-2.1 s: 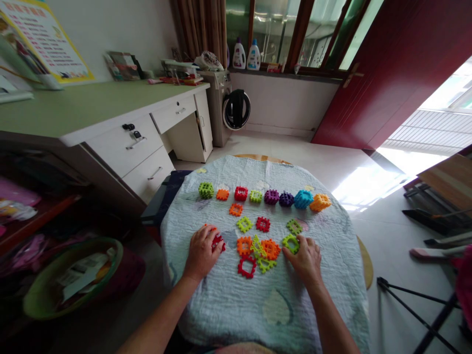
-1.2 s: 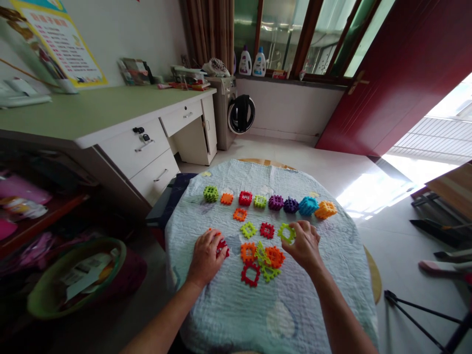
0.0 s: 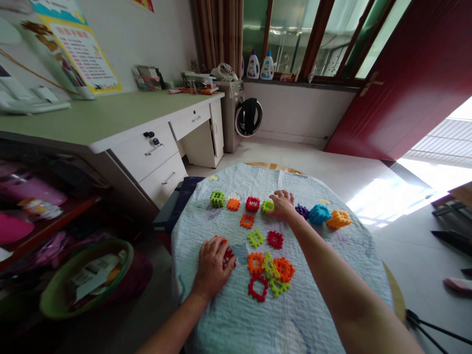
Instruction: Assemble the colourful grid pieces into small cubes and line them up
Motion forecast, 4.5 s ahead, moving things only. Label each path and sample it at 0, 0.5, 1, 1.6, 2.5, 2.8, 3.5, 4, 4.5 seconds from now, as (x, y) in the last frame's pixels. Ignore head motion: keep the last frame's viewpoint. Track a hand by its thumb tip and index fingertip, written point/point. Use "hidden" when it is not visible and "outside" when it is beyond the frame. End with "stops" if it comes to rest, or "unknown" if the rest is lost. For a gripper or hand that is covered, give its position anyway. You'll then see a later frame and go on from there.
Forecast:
lime green square grid piece: (256, 238) (256, 238) (256, 238) (254, 239) (268, 205) stops
lime green triangle piece: (270, 265) (269, 263) (278, 254) (277, 255) (275, 257) (275, 257) (275, 257) (290, 249) (286, 254)
right hand: (268, 212)/(270, 199) (273, 269)/(270, 256) (281, 263)/(277, 254) (262, 246)/(253, 236) (270, 211)/(270, 202) (270, 212)/(270, 203) (278, 269)/(278, 258) (293, 255)/(292, 255) (292, 269)/(291, 270)

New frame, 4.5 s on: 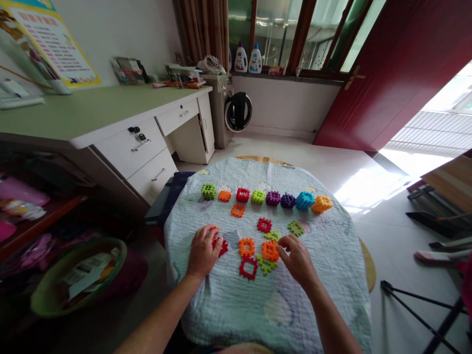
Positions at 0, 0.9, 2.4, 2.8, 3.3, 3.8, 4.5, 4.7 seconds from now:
lime green triangle piece: (266, 265) (263, 264) (276, 234) stops
right hand: (279, 249)/(278, 250) (266, 272)/(265, 270) (279, 240)/(278, 235) (277, 241)/(276, 232) (277, 241)/(273, 230) (277, 241)/(275, 235) (262, 215)/(260, 202) (261, 215)/(259, 202)

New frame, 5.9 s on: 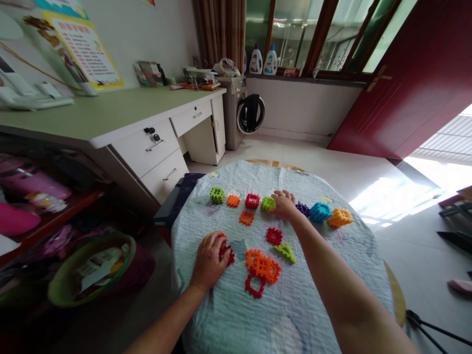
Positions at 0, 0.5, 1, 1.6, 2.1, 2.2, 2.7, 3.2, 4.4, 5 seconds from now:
lime green triangle piece: (285, 253) (285, 253) (285, 253) (283, 251) (278, 210) (272, 203) (266, 202) (268, 202) hidden hidden
lime green triangle piece: (286, 251) (286, 251) (286, 251) (285, 249) (279, 209) (273, 202) (267, 201) (269, 201) hidden hidden
olive green square grid piece: (310, 243) (310, 243) (310, 243) (310, 243) (310, 243) (310, 243) (310, 243) (310, 243) (251, 221) (216, 191)
left hand: (227, 249)/(227, 241) (227, 249)/(227, 241) (227, 249)/(227, 241) (227, 249)/(228, 242) (227, 250)/(228, 241) (227, 249)/(228, 241) (227, 250)/(228, 240) (228, 248)/(227, 238) (214, 249)/(217, 229) (216, 252)/(222, 232)
right hand: (269, 212)/(270, 198) (271, 209)/(268, 198) (285, 230)/(283, 223) (289, 255)/(282, 247) (278, 215)/(279, 209) (274, 206)/(276, 200) (268, 201)/(271, 199) (316, 232)/(315, 228) (250, 227)/(250, 213) (216, 197)/(219, 187)

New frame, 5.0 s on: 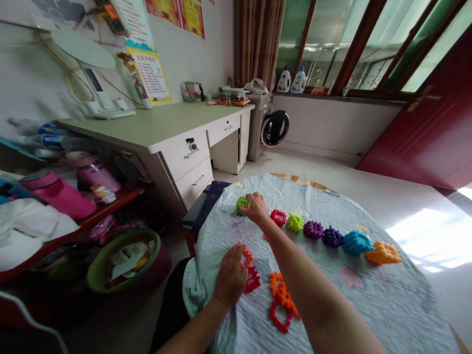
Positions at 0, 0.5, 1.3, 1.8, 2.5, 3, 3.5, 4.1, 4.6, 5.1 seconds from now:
orange square frame piece: (246, 258) (246, 258) (249, 262) (251, 268) (245, 275) (272, 235) (272, 236) (273, 240) stops
left hand: (239, 267)/(245, 247) (239, 267)/(246, 247) (244, 266)/(248, 253) (245, 263)/(255, 260) (238, 275)/(245, 268) (265, 241)/(274, 230) (269, 244)/(273, 234) (247, 236)/(252, 228) (243, 235)/(246, 231) (244, 236)/(246, 231)
right hand: (242, 208)/(245, 199) (259, 219)/(262, 209) (332, 278)/(332, 269) (333, 279)/(332, 269) (333, 278)/(333, 270) (333, 278)/(332, 269) (333, 278)/(332, 269) (303, 261)/(302, 254) (270, 247)/(275, 239) (271, 248)/(275, 241)

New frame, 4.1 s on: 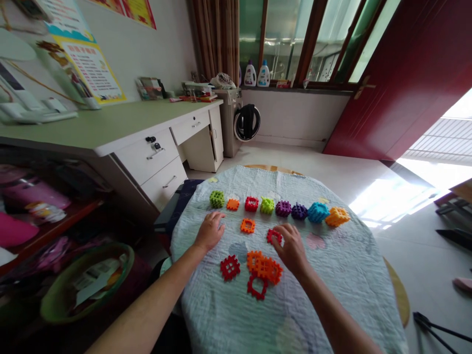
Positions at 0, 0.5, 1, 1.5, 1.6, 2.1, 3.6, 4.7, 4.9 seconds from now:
orange square frame piece: (248, 225) (248, 225) (247, 225) (232, 203) stops
orange square grid piece: (248, 227) (248, 227) (246, 227) (232, 205) stops
right hand: (274, 237)/(273, 231) (246, 232)/(250, 224) (247, 233)/(250, 226) (230, 210)/(237, 201) (228, 210)/(235, 202) (226, 209)/(234, 202) (267, 274)/(265, 260) (278, 280)/(275, 281) (283, 277)/(278, 280)

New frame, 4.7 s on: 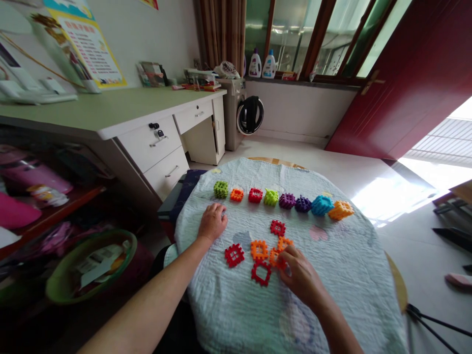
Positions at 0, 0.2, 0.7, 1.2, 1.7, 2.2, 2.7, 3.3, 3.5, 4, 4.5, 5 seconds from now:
orange square grid piece: (277, 259) (279, 259) (284, 265) (285, 273) (287, 245) (286, 245) (275, 225) (237, 192) stops
orange square piece: (285, 244) (285, 244) (285, 244) (285, 244) (285, 244) (285, 247) (273, 226) (237, 194) stops
left hand: (223, 216)/(225, 211) (223, 216)/(225, 211) (223, 216)/(225, 211) (223, 216)/(225, 211) (224, 216)/(225, 211) (223, 216)/(225, 211) (224, 216)/(226, 211) (223, 217)/(226, 213) (223, 217)/(226, 212) (223, 217)/(226, 212) (224, 216)/(225, 205) (223, 214)/(226, 202)
right hand: (281, 267)/(279, 269) (286, 265)/(281, 267) (288, 273)/(285, 258) (288, 282)/(286, 271) (285, 252)/(287, 240) (285, 253)/(287, 242) (273, 232)/(275, 223) (236, 197)/(242, 190) (234, 198)/(241, 190) (252, 202)/(251, 195) (284, 242)/(281, 241) (284, 242)/(280, 241)

